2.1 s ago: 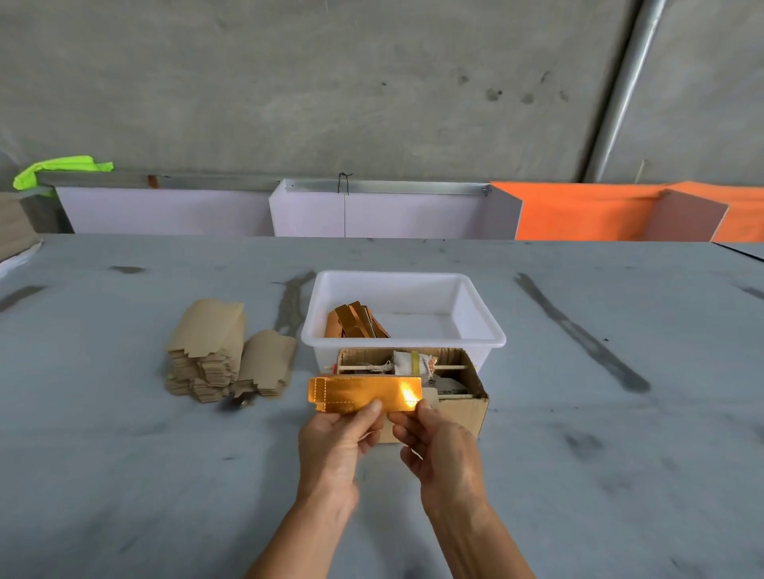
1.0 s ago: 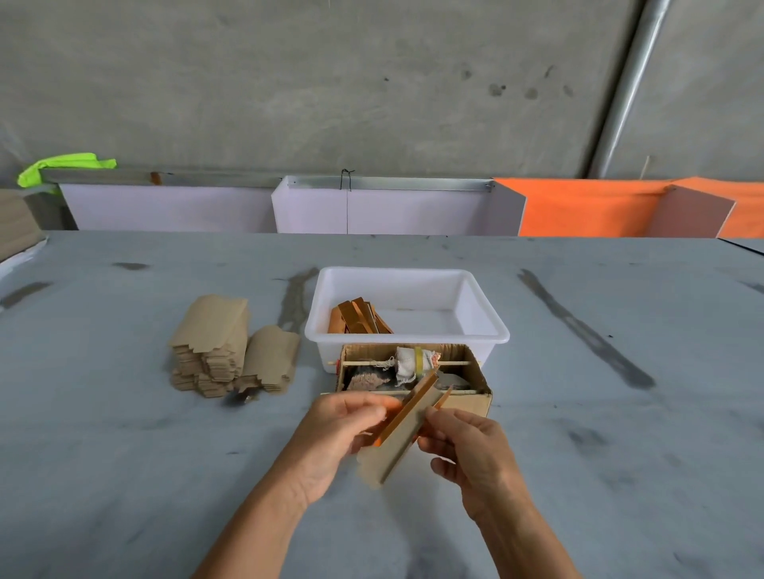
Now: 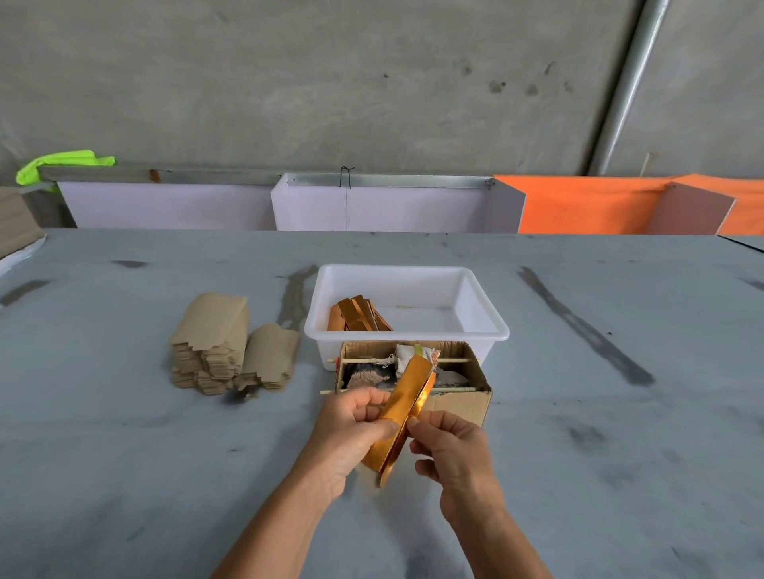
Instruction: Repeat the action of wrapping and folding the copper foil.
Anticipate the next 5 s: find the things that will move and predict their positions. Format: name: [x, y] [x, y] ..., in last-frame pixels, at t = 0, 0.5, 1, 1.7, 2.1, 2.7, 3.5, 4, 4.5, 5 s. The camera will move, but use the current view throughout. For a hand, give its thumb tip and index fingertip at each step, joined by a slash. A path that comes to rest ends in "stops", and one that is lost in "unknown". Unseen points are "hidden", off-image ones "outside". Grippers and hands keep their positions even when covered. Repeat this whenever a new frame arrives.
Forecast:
copper foil box blank: [400, 412] [406, 419] [392, 384] [349, 330] [356, 341] stops
left hand: [399, 427]/[402, 407] [390, 449]/[397, 413] [395, 401]/[391, 393] [348, 338]/[344, 335] [354, 347]/[350, 343] stops
right hand: [408, 419]/[402, 428] [418, 418]/[420, 426] [404, 397]/[417, 398] [443, 370]/[429, 374] [433, 379]/[429, 379] [427, 375]/[423, 368] [434, 366]/[427, 347] [421, 373]/[422, 370] [413, 400]/[419, 398] [414, 413]/[420, 408]

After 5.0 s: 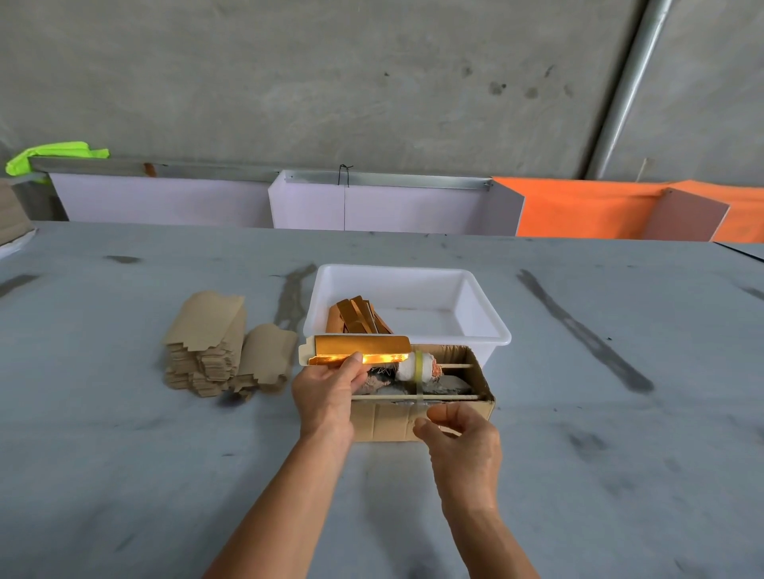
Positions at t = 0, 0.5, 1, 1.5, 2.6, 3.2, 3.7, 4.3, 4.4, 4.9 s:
copper foil box blank: [358, 347] [360, 348] [369, 351] [373, 365] [372, 381] [370, 382] [368, 382] [380, 391] [377, 396] [392, 409]
left hand: [358, 355]/[350, 350] [358, 355]/[350, 350] [365, 360]/[362, 354] [372, 378]/[372, 367] [378, 384]/[369, 373] [374, 383]/[358, 373] [373, 380]/[357, 373] [384, 388]/[366, 392] [386, 395]/[369, 399] [391, 402]/[366, 400]
right hand: [415, 419]/[422, 415] [422, 429]/[417, 423] [397, 398]/[403, 392] [382, 389]/[391, 383] [376, 402]/[381, 402] [370, 398]/[375, 398] [371, 404]/[391, 409] [383, 408]/[396, 397] [382, 413]/[398, 404] [390, 413]/[402, 407]

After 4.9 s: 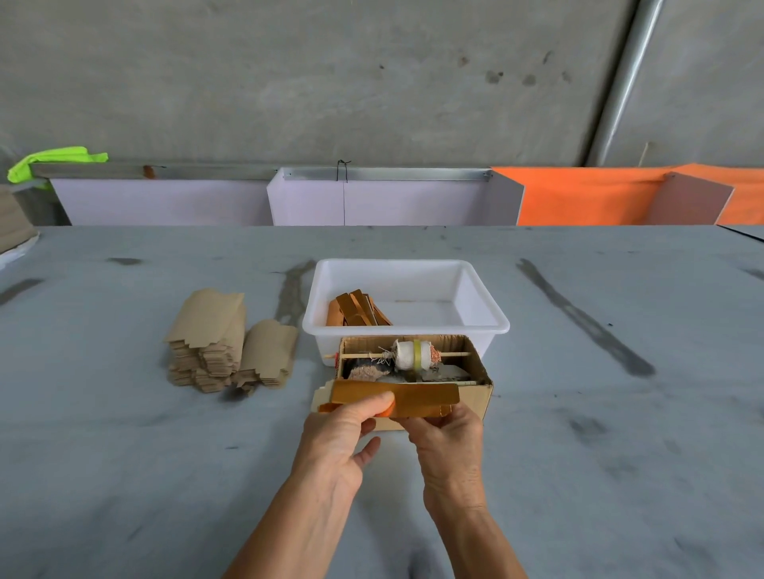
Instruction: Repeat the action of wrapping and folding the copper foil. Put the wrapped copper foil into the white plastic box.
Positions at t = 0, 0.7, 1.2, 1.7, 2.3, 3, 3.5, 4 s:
copper foil box blank: [389, 398] [401, 404] [411, 397] [401, 359] [375, 285] [349, 303] stops
left hand: [389, 391]/[364, 390] [390, 394]/[380, 402] [388, 387]/[377, 397] [376, 372]/[371, 371] [355, 309]/[359, 308] [334, 307]/[344, 304] [233, 349]/[240, 327] [230, 373]/[239, 342]
right hand: [387, 401]/[399, 395] [397, 407]/[408, 401] [399, 396]/[416, 394] [393, 370]/[395, 370] [371, 304]/[379, 298] [359, 310]/[353, 313] [266, 366]/[261, 358] [256, 434]/[258, 415]

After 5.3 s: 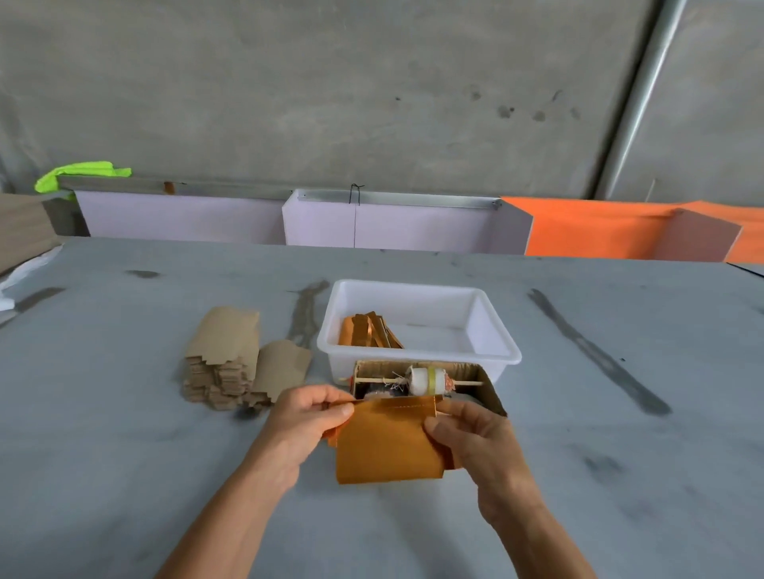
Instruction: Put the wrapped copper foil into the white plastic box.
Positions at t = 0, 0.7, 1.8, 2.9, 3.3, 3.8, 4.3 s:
copper foil box blank: [388, 439] [421, 513] [424, 512] [418, 508] [419, 513] [415, 523] [409, 527]
left hand: [350, 408]/[357, 403] [386, 535]/[383, 554] [391, 517]/[373, 527] outside/[381, 578] [404, 472]/[393, 449] [398, 486]/[397, 480] [393, 475]/[401, 473]
right hand: [424, 419]/[424, 409] [465, 551]/[469, 556] [467, 522]/[465, 521] [473, 534]/[456, 508] [430, 489]/[434, 467] [430, 479]/[416, 460] [428, 481]/[414, 483]

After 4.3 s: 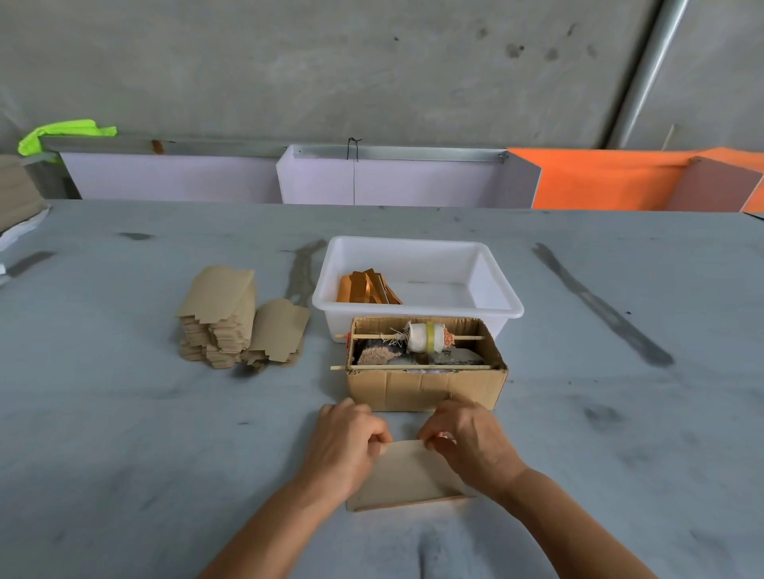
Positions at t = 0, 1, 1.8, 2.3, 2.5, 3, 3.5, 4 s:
copper foil box blank: [407, 474] [417, 479] [410, 476] [412, 447] [416, 436] [428, 362] [423, 354] [414, 359]
left hand: [391, 427]/[399, 425] [376, 507]/[385, 496] [366, 505]/[381, 486] [369, 456]/[370, 464] [372, 431]/[372, 441] [390, 367]/[380, 369] [391, 350]/[392, 363] [389, 367]/[387, 371]
right hand: [425, 432]/[412, 434] [443, 464]/[433, 469] [455, 466]/[434, 461] [480, 437]/[469, 418] [454, 429]/[450, 399] [458, 370]/[453, 383] [460, 363]/[451, 367] [453, 381]/[448, 387]

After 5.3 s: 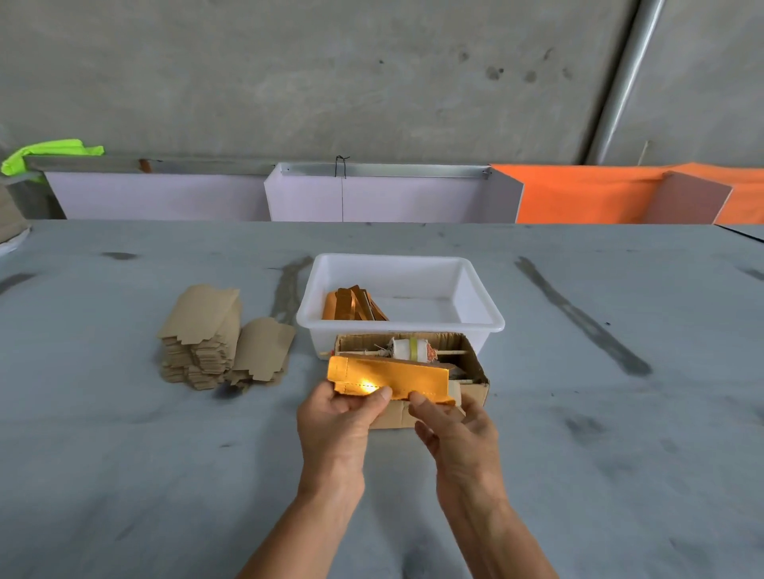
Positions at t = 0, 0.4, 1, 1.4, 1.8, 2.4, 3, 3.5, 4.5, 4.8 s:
copper foil box blank: [392, 378] [385, 386] [411, 388] [431, 395] [427, 403] [404, 436] [393, 415] [395, 417] [389, 397] [377, 387]
left hand: [390, 391]/[374, 377] [375, 393]/[367, 384] [365, 381]/[379, 376] [409, 406]/[407, 416] [391, 383]/[402, 395] [405, 434]/[400, 427] [391, 428]/[384, 417] [388, 423]/[389, 416] [387, 411]/[380, 407] [371, 400]/[366, 395]
right hand: [408, 397]/[433, 381] [423, 396]/[416, 399] [425, 396]/[427, 389] [431, 408]/[429, 385] [429, 409]/[430, 393] [416, 424]/[407, 393] [391, 447]/[380, 431] [390, 434]/[393, 441] [405, 414]/[404, 415] [417, 393]/[404, 407]

